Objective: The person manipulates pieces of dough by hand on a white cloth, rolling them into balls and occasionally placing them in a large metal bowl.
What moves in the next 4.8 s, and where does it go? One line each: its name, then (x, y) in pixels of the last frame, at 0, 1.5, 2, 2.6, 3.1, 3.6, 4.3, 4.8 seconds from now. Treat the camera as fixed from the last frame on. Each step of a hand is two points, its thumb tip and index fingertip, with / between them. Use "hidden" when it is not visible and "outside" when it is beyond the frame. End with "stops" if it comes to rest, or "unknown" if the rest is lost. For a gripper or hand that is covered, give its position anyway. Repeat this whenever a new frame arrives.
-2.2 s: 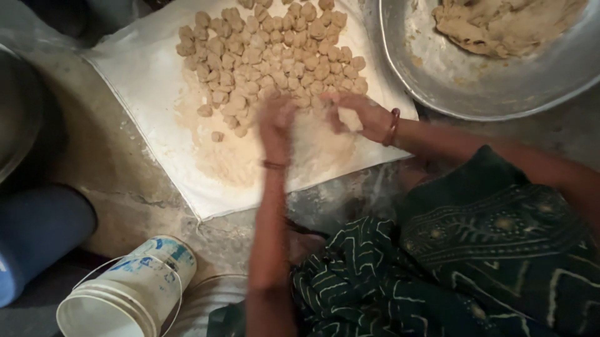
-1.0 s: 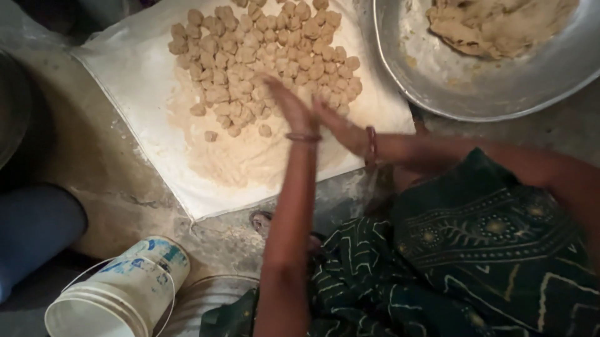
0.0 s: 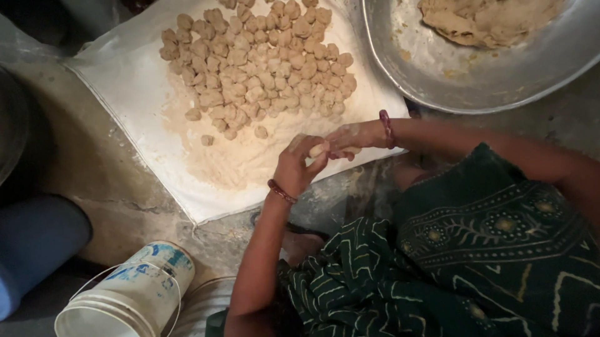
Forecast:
large mass of dough: (489, 19) outside outside outside outside outside (510, 3) outside
left hand: (326, 153)/(322, 140) (236, 114)/(225, 95) (417, 112)/(420, 89) (415, 106)/(415, 90) (418, 105)/(418, 88) (430, 41)/outside (432, 49)/(421, 42) (420, 128)/(418, 104)
right hand: (329, 148)/(331, 159) (442, 24)/(432, 19) (451, 15)/outside (432, 50)/(434, 40) (431, 21)/(430, 5) (424, 24)/(430, 1) (433, 46)/(429, 25) (453, 0)/outside

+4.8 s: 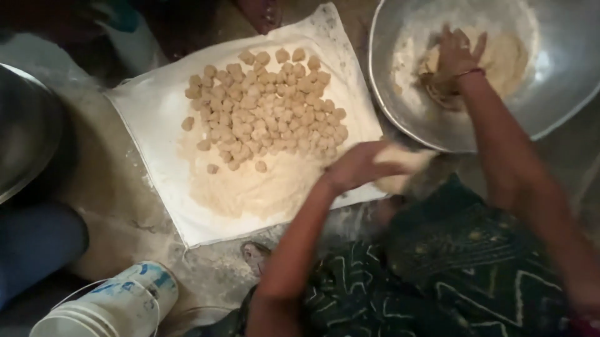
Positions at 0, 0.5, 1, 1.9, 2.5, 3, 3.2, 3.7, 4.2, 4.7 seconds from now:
large mass of dough: (480, 64) (350, 53) stops
fist-sized dough portion: (401, 164) (290, 182) (295, 174) (310, 149) (316, 139) (316, 138) (295, 151) (290, 145) (325, 141) (337, 151)
left hand: (398, 172)/(396, 153) (261, 189)/(253, 181) (302, 169)/(283, 154) (306, 154)/(299, 141) (317, 126)/(287, 119) (311, 137)/(287, 126) (256, 132)/(242, 126) (256, 118)/(235, 108) (309, 130)/(298, 106) (343, 158)/(334, 130)
right hand: (423, 76)/(451, 21) (341, 183)/(336, 178) (334, 176)/(321, 168) (316, 137)/(312, 134) (318, 120)/(294, 125) (325, 121)/(310, 124) (310, 150)/(296, 145) (304, 158)/(296, 129) (336, 119)/(314, 98) (350, 125)/(329, 89)

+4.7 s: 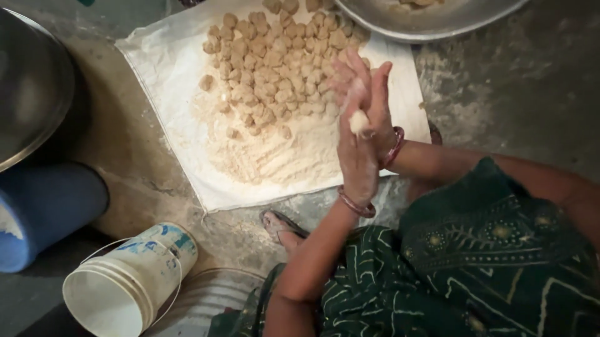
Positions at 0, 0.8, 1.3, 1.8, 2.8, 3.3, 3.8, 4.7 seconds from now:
fist-sized dough portion: (360, 124) (339, 91) (342, 100) (371, 129) (342, 120) (335, 117) (339, 105) (317, 126)
left hand: (367, 133)/(358, 100) (277, 111)/(282, 80) (310, 104)/(332, 59) (353, 122)/(358, 93) (343, 114)/(289, 84) (354, 109)/(297, 88) (357, 97)/(332, 85) (286, 103)/(280, 75)
right hand: (377, 95)/(354, 51) (340, 101)/(331, 83) (382, 61)/(333, 56) (415, 75)/(362, 43) (359, 116)/(342, 112) (361, 123)/(352, 116) (364, 112)/(351, 112) (346, 146)/(352, 130)

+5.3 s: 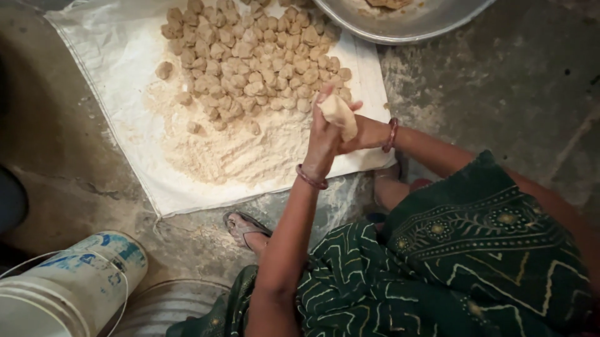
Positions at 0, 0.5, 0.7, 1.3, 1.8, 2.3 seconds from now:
fist-sized dough portion: (338, 116) (333, 132) (326, 141) (297, 146) (309, 141) (306, 147)
left hand: (339, 120)/(331, 89) (330, 110)/(335, 101) (274, 117)/(299, 120) (233, 147)/(246, 144) (303, 134)/(284, 114) (276, 166)/(274, 164)
right hand: (337, 153)/(325, 129) (335, 158)/(334, 147) (335, 161)/(343, 150) (340, 150)/(342, 131) (322, 136)/(314, 129) (354, 119)/(344, 112)

